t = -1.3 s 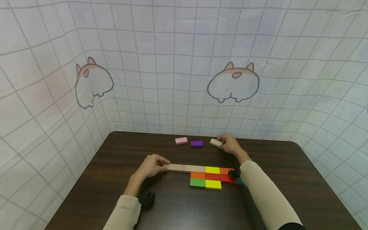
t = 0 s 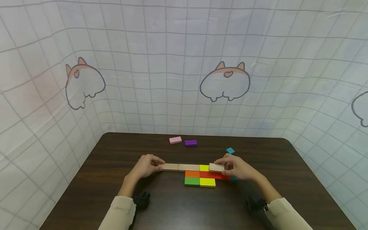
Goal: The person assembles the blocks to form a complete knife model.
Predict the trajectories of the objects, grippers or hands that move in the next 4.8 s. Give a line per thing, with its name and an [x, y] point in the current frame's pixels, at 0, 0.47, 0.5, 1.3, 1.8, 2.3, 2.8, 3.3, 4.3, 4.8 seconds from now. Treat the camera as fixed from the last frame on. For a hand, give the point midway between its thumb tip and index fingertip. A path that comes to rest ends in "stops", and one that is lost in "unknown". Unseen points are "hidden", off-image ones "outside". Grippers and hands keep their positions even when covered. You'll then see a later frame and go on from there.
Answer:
short natural wood block: [217, 168] [227, 178] [227, 178] [227, 183] [226, 184] stops
right hand: [216, 166] [226, 175] [226, 176] [226, 181] [226, 182] [226, 182] [225, 181] [225, 181] [239, 161] [232, 150]

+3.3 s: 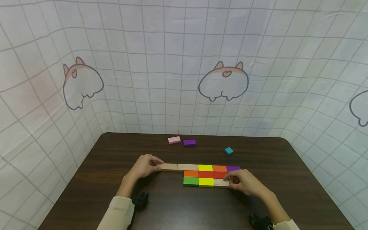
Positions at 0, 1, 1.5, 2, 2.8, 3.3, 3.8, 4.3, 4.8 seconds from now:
small teal square block: [229, 151] [229, 151] [229, 151] [229, 151] [227, 153] [227, 153] [228, 153] [231, 152] [237, 160]
right hand: [224, 181] [238, 161] [231, 150] [226, 148] [226, 151] [226, 151] [226, 152] [230, 151] [235, 159]

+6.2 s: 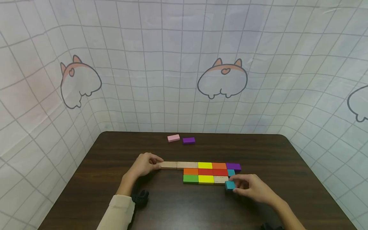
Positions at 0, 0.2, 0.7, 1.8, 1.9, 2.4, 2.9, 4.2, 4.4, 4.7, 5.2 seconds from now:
small teal square block: [230, 185] [229, 186] [227, 187] [220, 187] stops
right hand: [228, 183] [227, 184] [225, 186] [220, 186] [220, 186] [219, 185] [219, 185] [199, 142] [196, 141] [192, 140] [190, 140]

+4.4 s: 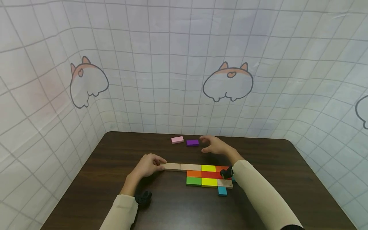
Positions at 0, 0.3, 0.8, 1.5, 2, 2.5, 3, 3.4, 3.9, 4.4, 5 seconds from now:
purple rectangular block: [193, 143] [193, 143] [193, 143] [194, 144] [199, 148] [207, 162] [210, 176] [209, 185] [210, 188] stops
right hand: [199, 143] [196, 142] [193, 142] [193, 144] [199, 148] [206, 162] [210, 175] [208, 183] [210, 186] stops

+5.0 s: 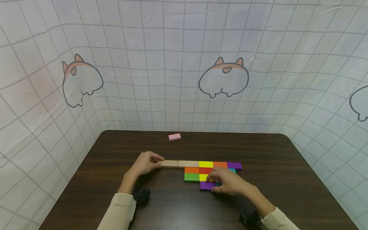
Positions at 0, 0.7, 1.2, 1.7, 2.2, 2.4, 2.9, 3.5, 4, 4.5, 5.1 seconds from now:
pink rectangular block: [175, 137] [175, 137] [175, 137] [175, 137] [175, 137] [175, 137] [175, 138] [175, 140] [184, 142] [191, 144] [196, 147]
right hand: [208, 183] [207, 183] [199, 155] [185, 143] [181, 139] [180, 138] [176, 136] [176, 138] [185, 141] [191, 143] [197, 147]

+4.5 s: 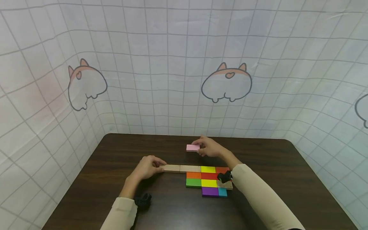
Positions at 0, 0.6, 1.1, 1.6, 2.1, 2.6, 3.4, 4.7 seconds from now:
pink rectangular block: [193, 148] [199, 152] [200, 165] [197, 182] [194, 188] stops
right hand: [194, 147] [199, 151] [200, 165] [198, 180] [194, 186] [194, 188] [196, 188] [209, 172]

